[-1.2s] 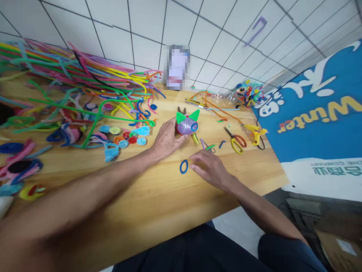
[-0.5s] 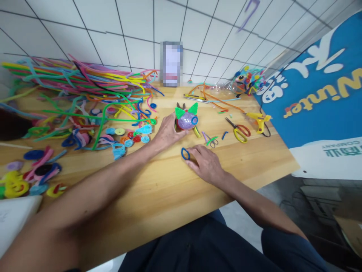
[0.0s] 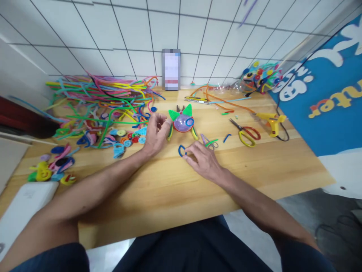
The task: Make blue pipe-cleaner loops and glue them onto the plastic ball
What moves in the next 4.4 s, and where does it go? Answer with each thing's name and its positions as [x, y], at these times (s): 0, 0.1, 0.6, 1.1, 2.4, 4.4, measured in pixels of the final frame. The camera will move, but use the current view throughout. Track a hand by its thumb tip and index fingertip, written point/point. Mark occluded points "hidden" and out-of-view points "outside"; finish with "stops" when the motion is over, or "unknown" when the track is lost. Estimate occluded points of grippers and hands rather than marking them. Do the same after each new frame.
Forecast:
blue pipe-cleaner loop: [182, 151] [182, 151] [191, 145] [190, 144] [199, 148] [199, 148]
left hand: [170, 119]/[166, 122] [171, 119]/[167, 123] [188, 146]/[182, 148] [191, 148]/[181, 153] [186, 132]/[181, 119] [187, 128]/[180, 120]
right hand: [185, 155]/[184, 154] [183, 157]/[182, 158] [200, 143]/[198, 146] [196, 145]/[195, 146] [200, 132]/[200, 129] [195, 126]/[195, 120]

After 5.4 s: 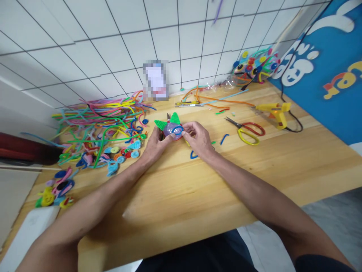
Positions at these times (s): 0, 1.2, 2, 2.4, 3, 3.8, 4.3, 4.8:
right hand: [183, 132]/[182, 129] [180, 135]/[173, 131] [179, 135]/[173, 130] [179, 135]/[173, 131] [183, 132]/[179, 127] [183, 133]/[179, 129] [180, 135]/[175, 130] [180, 134]/[175, 130]

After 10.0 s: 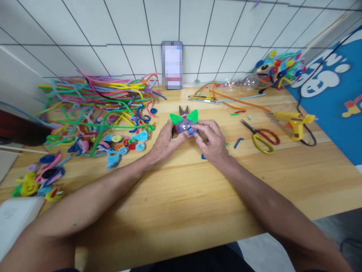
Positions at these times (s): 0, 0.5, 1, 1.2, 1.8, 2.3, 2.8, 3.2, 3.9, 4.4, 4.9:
right hand: [196, 133]/[190, 127] [196, 133]/[190, 127] [196, 133]/[190, 126] [196, 134]/[191, 126] [200, 131]/[197, 125] [200, 130]/[199, 129] [199, 132]/[198, 127] [198, 132]/[197, 126] [198, 132]/[196, 126] [195, 133]/[193, 125] [195, 134]/[191, 126]

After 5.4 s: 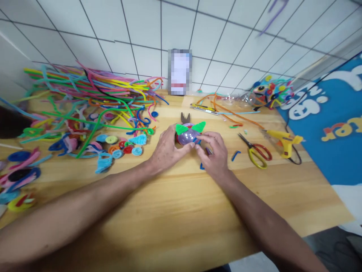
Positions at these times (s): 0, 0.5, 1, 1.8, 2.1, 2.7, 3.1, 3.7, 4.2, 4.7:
purple plastic ball with green ears: [188, 136] [187, 136] [187, 136] [188, 137] [193, 142] stops
left hand: [192, 144]/[188, 128] [192, 146]/[186, 124] [192, 146]/[184, 123] [194, 143]/[188, 128] [199, 150]/[191, 130] [198, 152]/[192, 132] stops
right hand: [198, 145]/[195, 138] [198, 147]/[198, 138] [201, 145]/[203, 138] [206, 150]/[206, 136] [203, 151]/[203, 135] [201, 153]/[202, 136] stops

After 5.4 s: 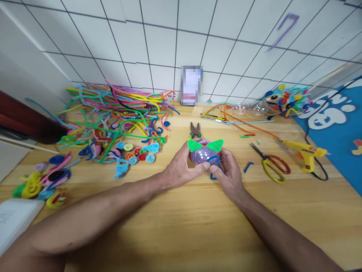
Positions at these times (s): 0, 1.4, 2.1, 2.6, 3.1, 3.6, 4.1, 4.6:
left hand: [210, 164]/[206, 140] [210, 165]/[206, 141] [209, 163]/[205, 143] [207, 161]/[203, 142] [207, 158]/[204, 142] [210, 162]/[204, 142] [210, 165]/[204, 141] [206, 157]/[203, 141]

